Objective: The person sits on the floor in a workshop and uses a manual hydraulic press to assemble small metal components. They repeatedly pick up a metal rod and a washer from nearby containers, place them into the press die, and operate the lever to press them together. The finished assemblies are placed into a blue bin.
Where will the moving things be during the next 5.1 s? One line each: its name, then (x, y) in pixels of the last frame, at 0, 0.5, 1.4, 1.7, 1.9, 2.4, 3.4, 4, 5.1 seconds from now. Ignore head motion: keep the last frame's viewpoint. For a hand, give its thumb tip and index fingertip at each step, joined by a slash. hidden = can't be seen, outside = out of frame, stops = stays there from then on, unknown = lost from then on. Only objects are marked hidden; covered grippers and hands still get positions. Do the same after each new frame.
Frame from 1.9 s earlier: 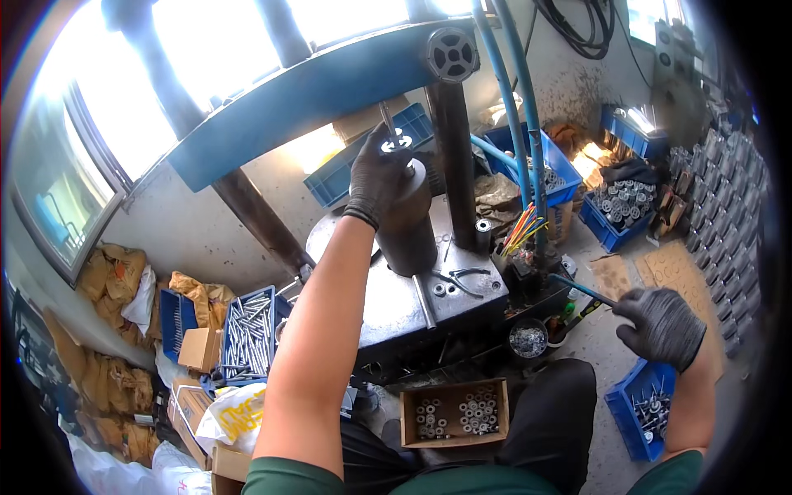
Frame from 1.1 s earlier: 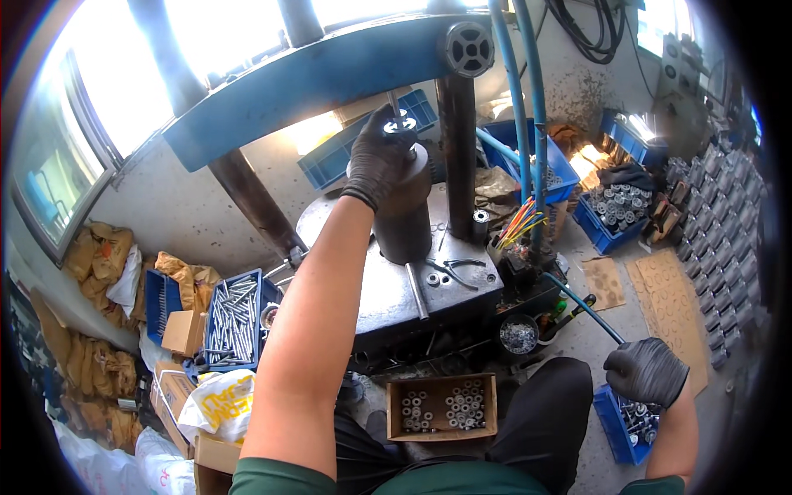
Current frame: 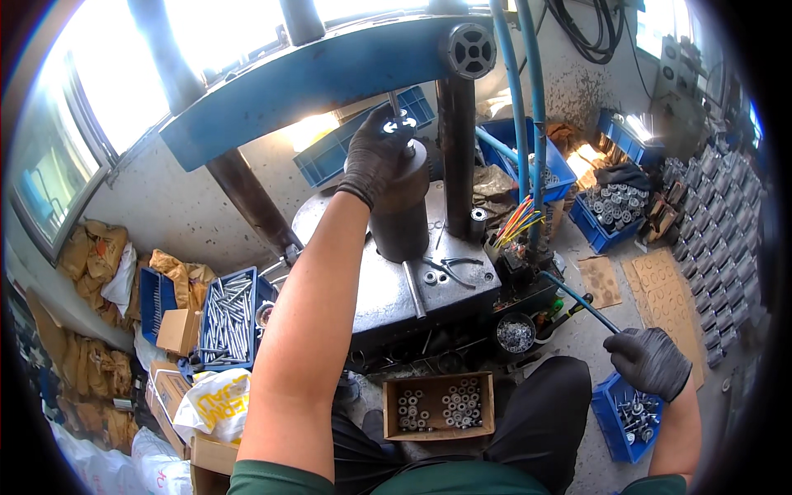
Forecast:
blue press lever with ball knob: (592, 309) (603, 237) (605, 295) stops
metal shaft with round hub: (398, 125) (401, 124) (487, 369) (466, 392) (533, 356) (616, 407) hidden hidden hidden
metal shaft with round hub: hidden hidden (313, 321) (313, 321) (313, 321) (313, 321) (329, 307) (369, 295) (385, 297)
small metal washer: (431, 277) (431, 277) (431, 277) (431, 277) (431, 277) (431, 277) (431, 277) (439, 279) (402, 150)
left hand: (412, 127)/(398, 110) (417, 133)/(405, 114) (478, 387)/(484, 349) (456, 401)/(464, 371) (390, 348)/(385, 323) (267, 306)/(275, 304) (348, 309)/(341, 304) (392, 300)/(383, 289) (400, 306)/(388, 280)
right hand: (618, 357)/(614, 347) (618, 159)/(618, 151) (562, 389)/(574, 362) (495, 389)/(497, 371) (568, 369)/(565, 357) (610, 403)/(608, 401) (452, 292)/(450, 273) (444, 281)/(450, 273) (409, 147)/(417, 142)

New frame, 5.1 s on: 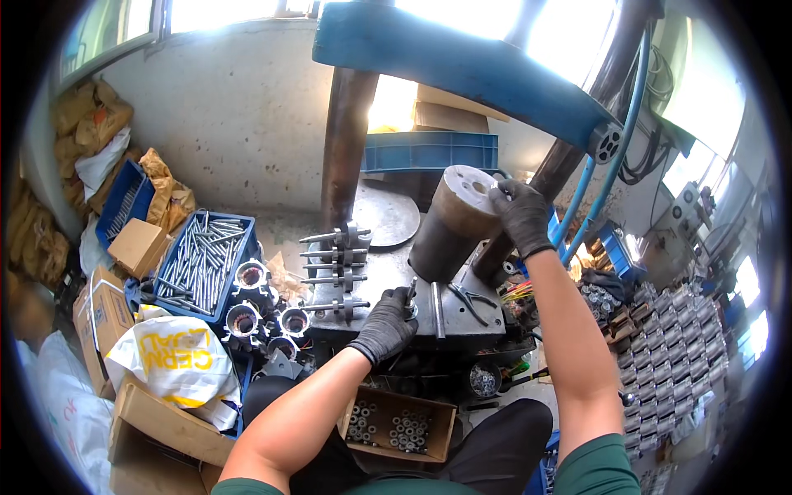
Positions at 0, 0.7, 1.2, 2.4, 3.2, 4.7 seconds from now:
blue press lever with ball knob: (622, 394) (622, 394) (622, 394) (590, 365) (580, 374) (577, 375)
metal shaft with round hub: (410, 307) (399, 307) (502, 161) (508, 164) stops
left hand: (412, 320)/(407, 292) (406, 320)/(397, 292) (492, 170)/(484, 144) (502, 175)/(495, 142) (507, 173)/(495, 143) (515, 179)/(500, 157)
right hand: (496, 188)/(499, 186) (459, 357)/(453, 349) (436, 356)/(429, 350) (593, 405)/(591, 395) (582, 421)/(581, 414) (582, 426)/(578, 418)

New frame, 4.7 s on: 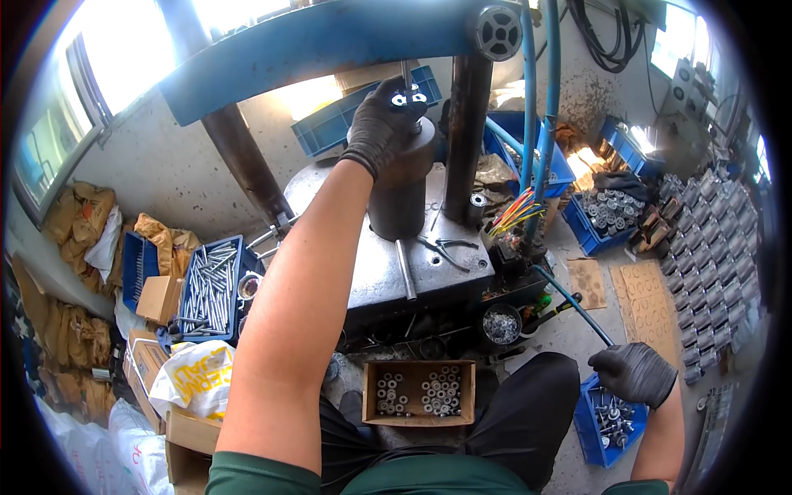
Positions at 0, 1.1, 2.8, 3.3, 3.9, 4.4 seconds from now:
blue press lever with ball knob: (584, 312) (592, 239) (597, 290) stops
metal shaft with round hub: (408, 98) (417, 107) (594, 383) hidden hidden hidden
left hand: (431, 105)/(411, 88) (430, 129)/(418, 85) (254, 262)/(258, 259) (287, 258)/(294, 259) (291, 256)/(294, 253) (292, 254)/(296, 254)
right hand: (604, 374)/(598, 363) (622, 169)/(623, 166) (590, 369)/(588, 371) (449, 392)/(450, 385) (399, 409)/(395, 407) (425, 398)/(426, 393)

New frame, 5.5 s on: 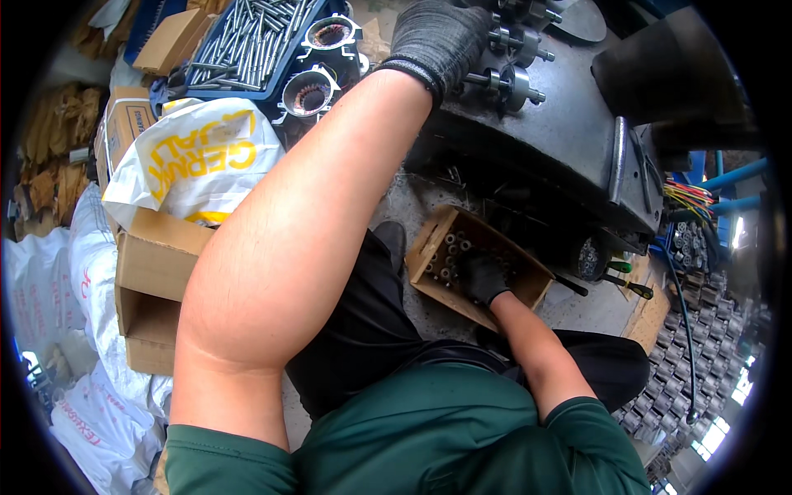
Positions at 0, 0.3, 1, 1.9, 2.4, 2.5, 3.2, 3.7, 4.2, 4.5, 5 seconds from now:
left hand: (473, 14)/(469, 18) (477, 12)/(473, 17) (479, 15)/(473, 17) (478, 12)/(472, 17) (473, 13)/(468, 17) (475, 12)/(470, 17) (477, 16)/(474, 22) (480, 16)/(473, 17) (487, 14)/(475, 17) (475, 19)/(468, 21) (452, 26)/(437, 17)
right hand: (466, 270)/(465, 259) (455, 276)/(454, 267) (457, 263)/(459, 251) (454, 262)/(453, 244) (447, 265)/(447, 250) (442, 263)/(440, 251) (454, 263)/(453, 252) (440, 262)/(439, 245) (453, 247)/(454, 239) (446, 254)/(449, 242) (529, 296)/(524, 275)

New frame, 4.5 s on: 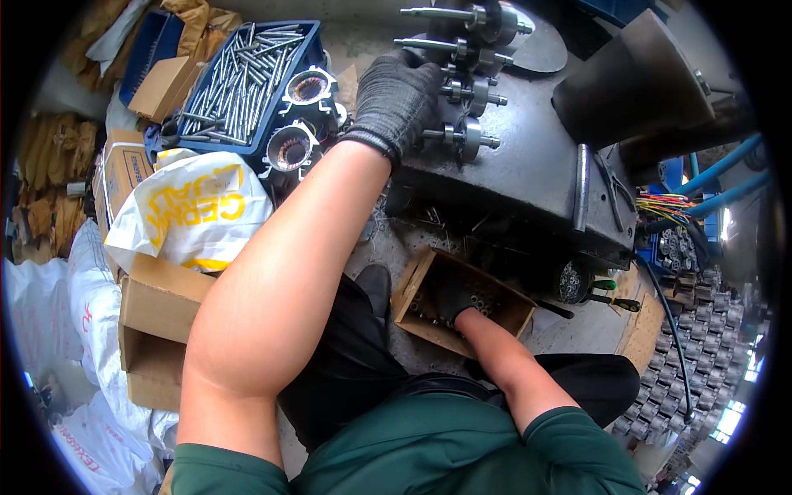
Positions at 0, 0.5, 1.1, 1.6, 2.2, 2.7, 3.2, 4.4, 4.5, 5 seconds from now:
metal shaft with round hub: (465, 139) (465, 139) (484, 144) (521, 149) (586, 189) (582, 177) (571, 167) hidden hidden hidden
small metal washer: hidden hidden hidden (608, 177) (657, 183) (698, 80) (704, 86) (697, 79) (697, 79) hidden
small metal spacer ring: hidden hidden hidden hidden (609, 188) (609, 188) (609, 188) (609, 188) (609, 188) (627, 197)
left hand: (434, 71)/(429, 71) (412, 81)/(401, 70) (437, 134)/(418, 125) (489, 138)/(468, 127) (554, 180)/(541, 169) (572, 158)/(563, 146) (556, 178)/(554, 150) unknown
right hand: (431, 291)/(434, 280) (508, 325)/(503, 306) (586, 195)/(582, 173) (597, 185)/(602, 161) (648, 187)/(650, 168) (691, 80)/(689, 73) (697, 86)/(697, 76) (652, 223)/(651, 215) (649, 223)/(648, 213) (675, 285)/(688, 266)

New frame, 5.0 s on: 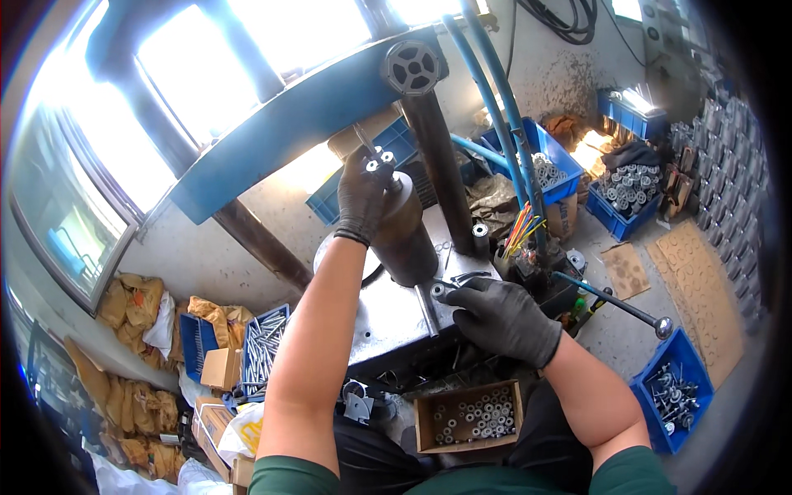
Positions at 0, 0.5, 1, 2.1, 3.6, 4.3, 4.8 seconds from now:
blue press lever with ball knob: (610, 299) (597, 295) (598, 317) (600, 309) (586, 233) (595, 267) (608, 292)
metal shaft with round hub: (377, 160) (383, 157) (385, 156) (386, 156) (388, 157) (453, 325) (511, 394)
left hand: (389, 164)/(378, 149) (396, 163)/(380, 144) (397, 160)/(382, 144) (403, 158)/(384, 145) (402, 160)/(384, 145) (460, 338)/(450, 306) (495, 406)/(499, 372)
right hand: (462, 315)/(454, 298) (627, 344)/(621, 327) (623, 388)/(626, 385) (628, 366)/(622, 358) (588, 138)/(586, 128) (617, 229)/(613, 218) (547, 383)/(549, 368)

